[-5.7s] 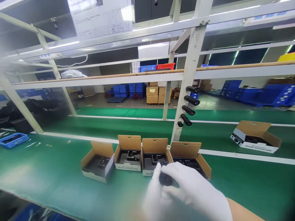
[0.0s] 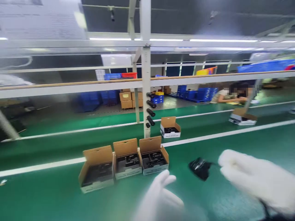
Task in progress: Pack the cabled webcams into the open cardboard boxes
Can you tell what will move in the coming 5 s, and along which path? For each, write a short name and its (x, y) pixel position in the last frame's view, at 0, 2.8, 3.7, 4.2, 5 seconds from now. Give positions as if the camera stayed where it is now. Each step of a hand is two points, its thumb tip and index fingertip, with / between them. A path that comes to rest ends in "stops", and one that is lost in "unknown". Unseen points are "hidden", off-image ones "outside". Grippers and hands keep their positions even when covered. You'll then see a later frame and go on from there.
black cabled webcam: hidden (134, 160) (131, 160) (125, 158) (129, 162)
left hand: (160, 182)/(166, 173) (130, 207)/(140, 208) (103, 178)/(115, 180) (117, 147)/(120, 152) (131, 168)/(129, 167)

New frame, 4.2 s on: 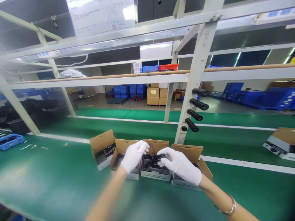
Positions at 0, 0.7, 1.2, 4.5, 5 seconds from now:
black cabled webcam: (157, 162) (156, 165) (160, 166) (207, 174) (207, 174)
open cardboard box: (188, 166) (188, 166) (188, 166) (288, 151) (288, 151)
open cardboard box: (156, 161) (156, 161) (155, 161) (203, 166) (203, 166)
left hand: (149, 147)/(152, 154) (157, 172)/(155, 170) (154, 173)/(152, 170) (200, 213)/(202, 194) unknown
right hand: (162, 160)/(157, 156) (165, 174)/(162, 172) (183, 177)/(189, 177) unknown

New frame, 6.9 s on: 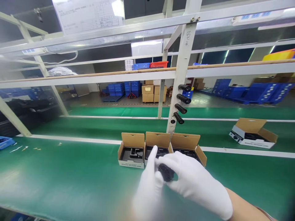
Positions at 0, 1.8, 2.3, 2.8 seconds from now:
black cabled webcam: (166, 172) (160, 150) (157, 149) (163, 143)
right hand: (166, 173)/(161, 169) (168, 150)/(164, 148) (159, 153)/(157, 149) (163, 145)/(162, 139)

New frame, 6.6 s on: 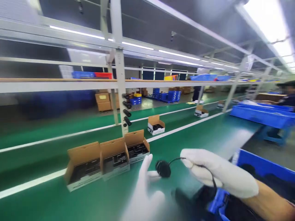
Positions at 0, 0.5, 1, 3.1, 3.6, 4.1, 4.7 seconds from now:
black cabled webcam: (163, 169) (104, 184) (103, 179) (123, 153) (120, 156) (117, 157) (113, 153)
left hand: (159, 187)/(147, 161) (103, 179)/(108, 177) (99, 173)/(107, 177) unknown
right hand: (182, 153)/(191, 166) (130, 135)/(133, 136) (125, 125)/(127, 125) (121, 156)/(120, 148) (123, 153)/(121, 151) (122, 152)/(122, 154) (117, 146)/(113, 141)

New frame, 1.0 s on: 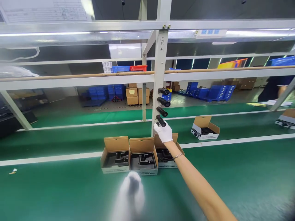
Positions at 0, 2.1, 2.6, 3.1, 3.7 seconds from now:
black cabled webcam: (134, 184) (155, 159) (148, 157) (144, 157) (143, 155)
right hand: (156, 125)/(159, 125) (153, 163)/(151, 152) (151, 154)/(149, 152) (150, 153)/(150, 155) (148, 149)/(143, 142)

